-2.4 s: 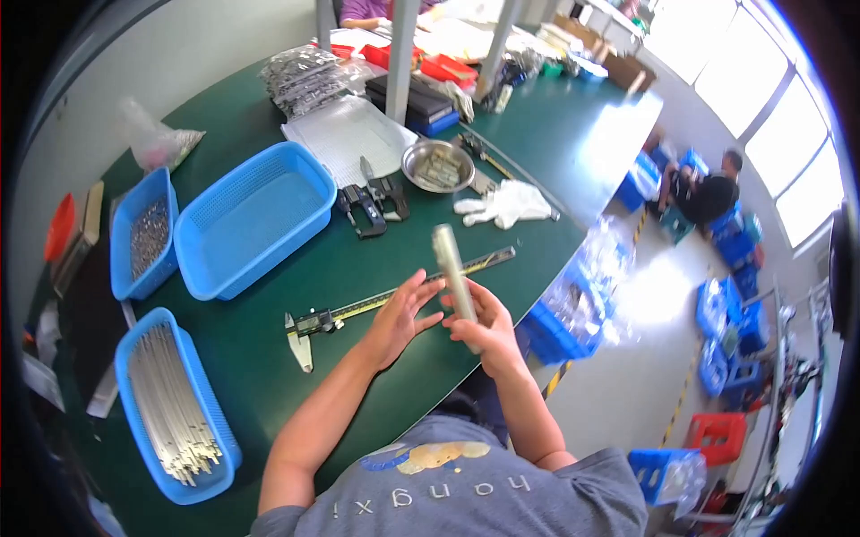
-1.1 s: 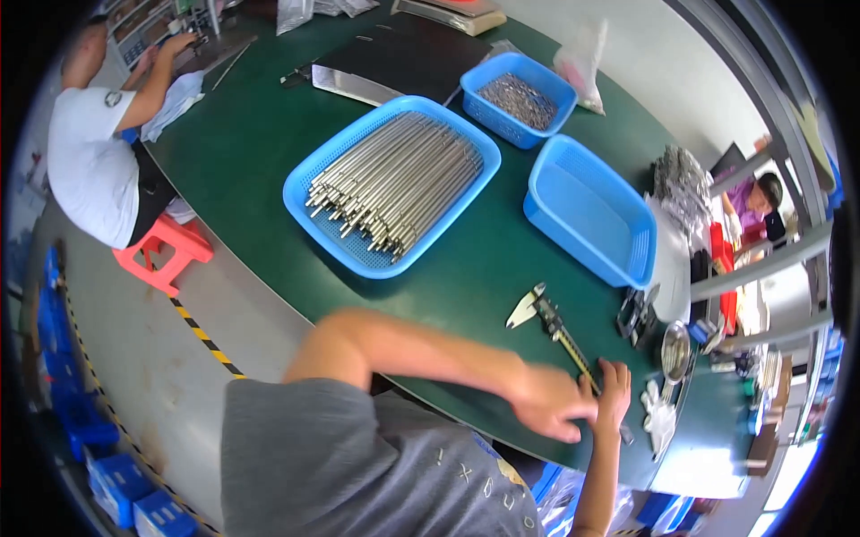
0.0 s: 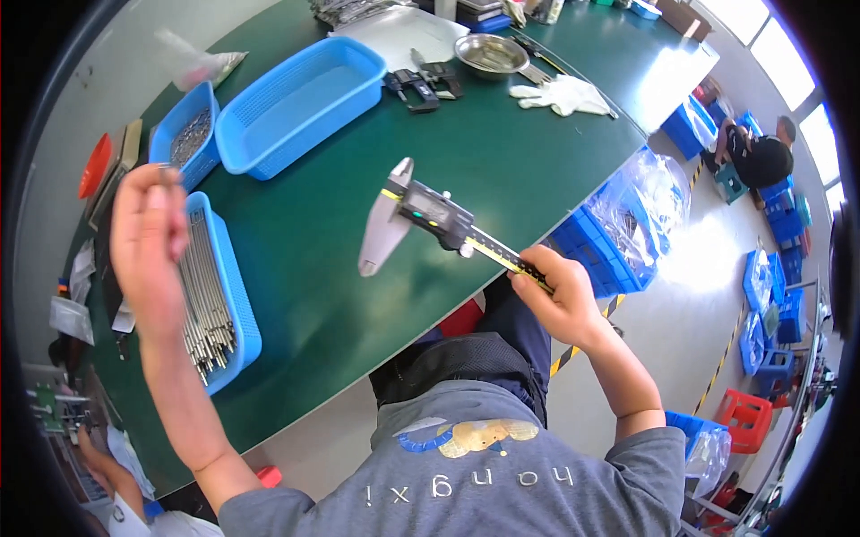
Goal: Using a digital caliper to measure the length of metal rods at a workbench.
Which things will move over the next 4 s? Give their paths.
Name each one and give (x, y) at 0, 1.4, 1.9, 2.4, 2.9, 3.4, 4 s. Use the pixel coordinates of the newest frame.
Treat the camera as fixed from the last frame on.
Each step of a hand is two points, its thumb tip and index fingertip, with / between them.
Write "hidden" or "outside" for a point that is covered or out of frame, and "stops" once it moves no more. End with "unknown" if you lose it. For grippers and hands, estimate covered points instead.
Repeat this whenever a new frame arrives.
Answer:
digital caliper: (464, 235) (553, 302) (552, 295) (535, 266) (535, 236) (507, 229) (503, 214)
thin metal rod: (164, 175) (445, 279) (451, 280) (402, 210) (451, 264) (464, 260) (464, 255)
left hand: (158, 185)/(180, 185) (474, 291)/(441, 315) (475, 302)/(448, 311) (436, 221)/(419, 228) (500, 307)/(512, 301) (512, 313)/(518, 309) (505, 306)/(508, 301)
right hand: (514, 287)/(520, 268) (521, 319)/(571, 313) (528, 310)/(561, 299) (615, 330)/(638, 313) (595, 327)/(611, 305) (587, 315)/(594, 263) (584, 284)/(590, 242)

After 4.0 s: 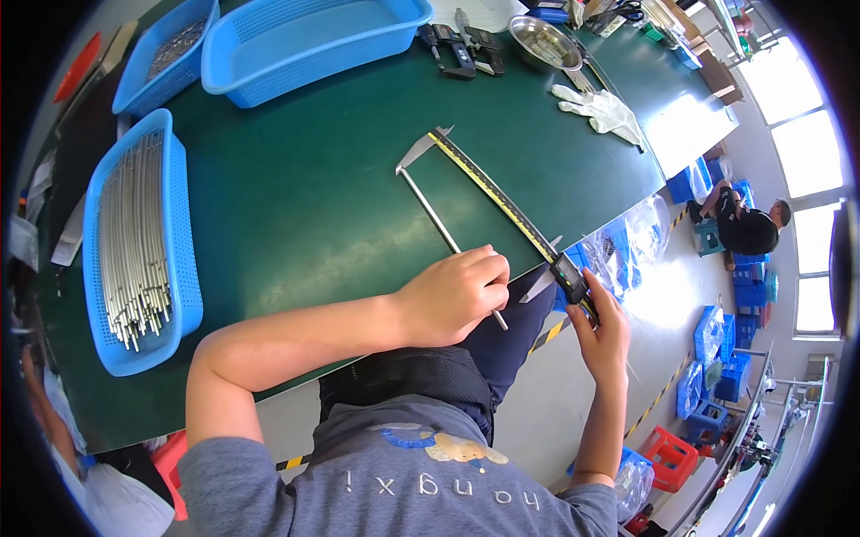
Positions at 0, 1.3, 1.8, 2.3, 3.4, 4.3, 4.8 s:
digital caliper: (511, 215) (522, 213) (512, 231) (512, 233) (493, 247) (491, 259) (496, 245)
left hand: (485, 314)/(491, 309) (485, 307)/(492, 303) (492, 305)/(493, 300) (487, 305)/(490, 301) (469, 299)/(475, 293) (452, 299)/(486, 288) (484, 320)/(497, 313)
right hand: (568, 309)/(586, 268) (568, 317)/(584, 293) (567, 338)/(581, 320) (561, 344)/(577, 330) (534, 356)/(559, 354) (529, 358)/(552, 358) (543, 358)/(560, 354)

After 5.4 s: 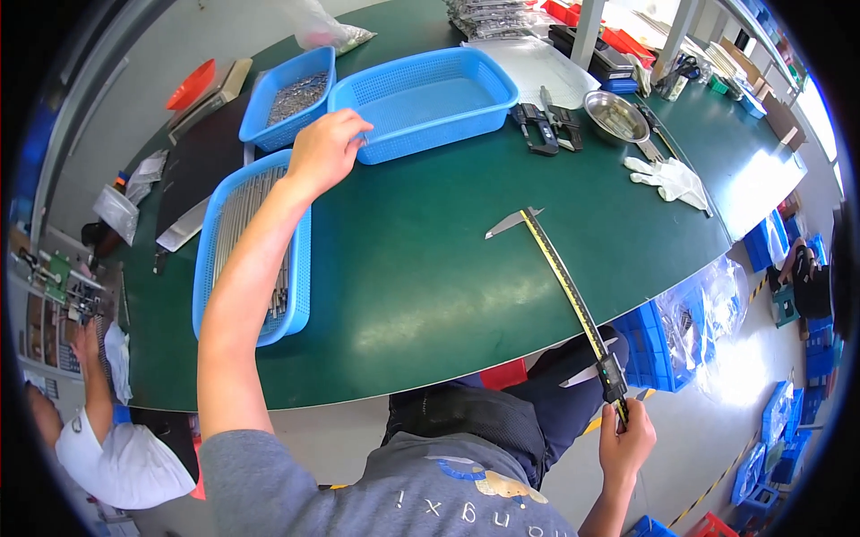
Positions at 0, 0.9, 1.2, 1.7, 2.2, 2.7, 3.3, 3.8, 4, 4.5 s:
digital caliper: (578, 306) (583, 302) (577, 304) (576, 307) (578, 316) (578, 324) (566, 321) (566, 331) (561, 323) (576, 318)
thin metal rod: hidden hidden (278, 198) (534, 330) (534, 317) (532, 318) (522, 320) (523, 323) (519, 316) (381, 155)
left hand: (358, 134)/(368, 123) (289, 224)/(268, 221) (270, 208)/(277, 200) (522, 325)/(534, 324) (519, 314)/(531, 313) (516, 311)/(529, 313) (505, 301)/(520, 303) (513, 345)/(538, 336) (532, 365)/(543, 359) (386, 146)/(403, 134)
right hand: (607, 407)/(622, 406) (611, 405)/(624, 406) (609, 404)/(626, 404) (604, 410)/(621, 407) (608, 423)/(627, 414) (606, 432)/(623, 422) (597, 426)/(618, 426) (589, 424)/(611, 427) (584, 419)/(608, 421) (604, 417)/(622, 415)

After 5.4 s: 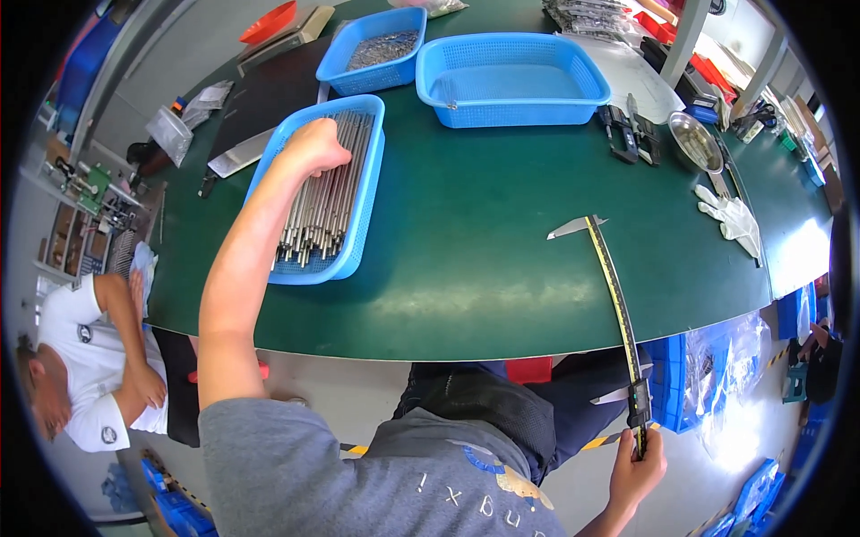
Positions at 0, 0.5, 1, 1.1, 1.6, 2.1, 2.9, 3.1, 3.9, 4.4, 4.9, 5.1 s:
digital caliper: (623, 320) (612, 324) (614, 327) (615, 326) (615, 328) (608, 324) (604, 333) (602, 335) (601, 336) (601, 338) (602, 330) (607, 325)
thin metal rod: hidden (327, 118) (572, 332) (576, 326) (575, 319) (572, 316) (569, 315) (571, 318) (567, 315) (564, 315) (569, 318) (571, 317)
left hand: (346, 158)/(334, 158) (330, 101)/(327, 101) (562, 346)/(576, 344) (566, 341)/(576, 338) (564, 335)/(579, 331) (562, 319)/(577, 321) (556, 312)/(577, 317) (554, 300)/(584, 308) (550, 297)/(581, 300) (551, 298)/(578, 301) (567, 357)/(587, 351) (576, 363)/(584, 354)
right hand: (631, 430)/(641, 440) (619, 430)/(635, 435) (616, 436)/(634, 440) (616, 436)/(633, 442) (615, 439)/(634, 443) (611, 443)/(631, 442) (604, 440)/(622, 447) (597, 440)/(618, 445) (591, 442)/(619, 437) (592, 439)/(618, 438) (606, 433)/(629, 437) (613, 438)/(636, 431)

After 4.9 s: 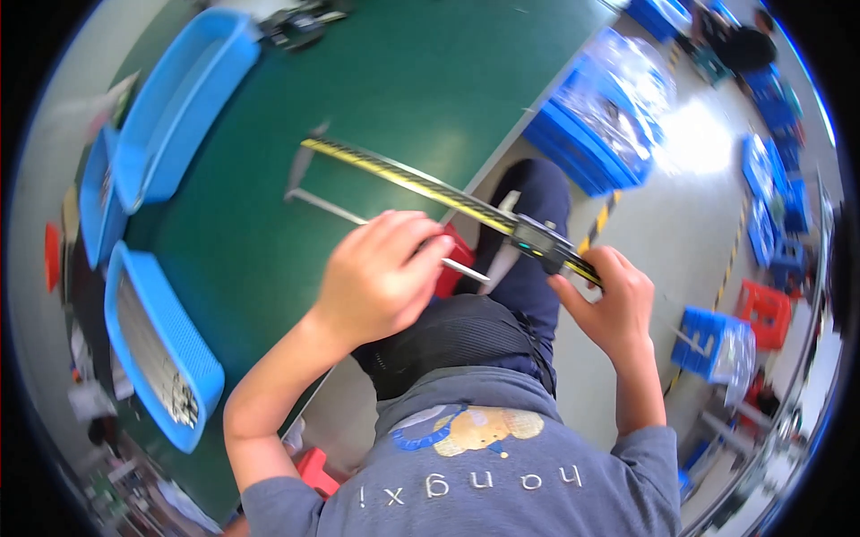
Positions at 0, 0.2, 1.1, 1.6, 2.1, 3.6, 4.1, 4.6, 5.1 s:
digital caliper: (450, 197) (453, 186) (447, 187) (444, 207) (447, 206) (423, 211) (448, 177) (440, 184) (447, 195)
left hand: (428, 266)/(439, 244) (443, 263)/(442, 247) (420, 259)/(434, 247) (408, 269)/(431, 239) (409, 263)/(431, 242) outside (132, 150)/(135, 150) (158, 158)/(159, 152) (321, 213)/(347, 192)
right hand: (553, 280)/(581, 262) (567, 276)/(583, 250) (571, 281)/(584, 255) (546, 288)/(575, 273) (536, 289)/(566, 262) (519, 278)/(538, 255) (554, 253)/(571, 236) (545, 263)/(565, 247) (513, 248)/(534, 237)

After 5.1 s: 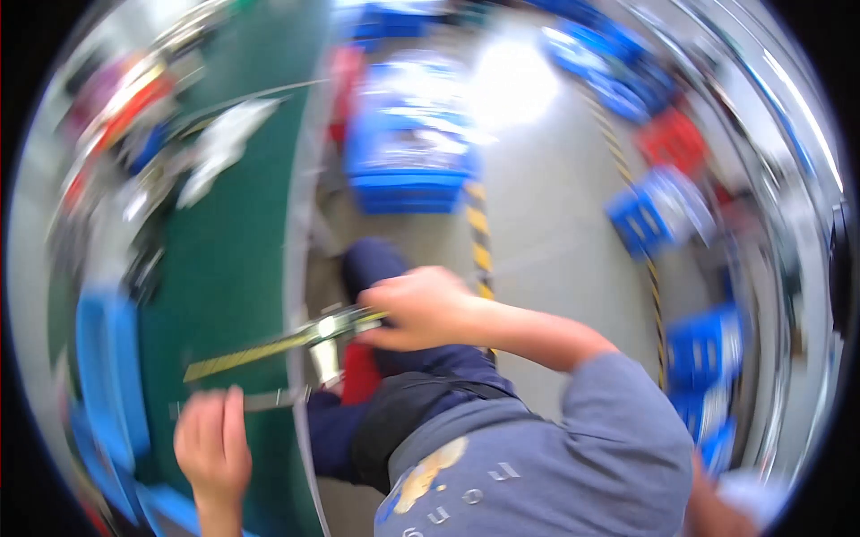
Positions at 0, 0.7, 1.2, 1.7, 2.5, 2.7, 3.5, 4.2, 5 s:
digital caliper: (296, 341) (291, 341) (286, 339) (301, 317) (304, 316) (298, 324) (293, 341) (296, 349) (291, 343)
thin metal rod: (242, 403) (273, 383) (291, 382) (276, 383) (278, 387) (272, 393) (271, 403) (270, 405) (273, 397)
left hand: (223, 414)/(223, 395) (262, 384)/(265, 373) (302, 391)/(296, 379) (295, 392)/(286, 381) (296, 396)/(287, 381) (286, 401)/(280, 389) (272, 408)/(268, 393) (282, 417)/(268, 391) (332, 397)/(324, 383)
right hand: (368, 339)/(381, 316) (345, 349)/(362, 324) (388, 330)/(387, 303) (412, 311)/(408, 284) (418, 314)/(412, 288) (416, 319)/(408, 293) (398, 337)/(414, 307) (404, 353)/(397, 316) (404, 336)/(403, 307)

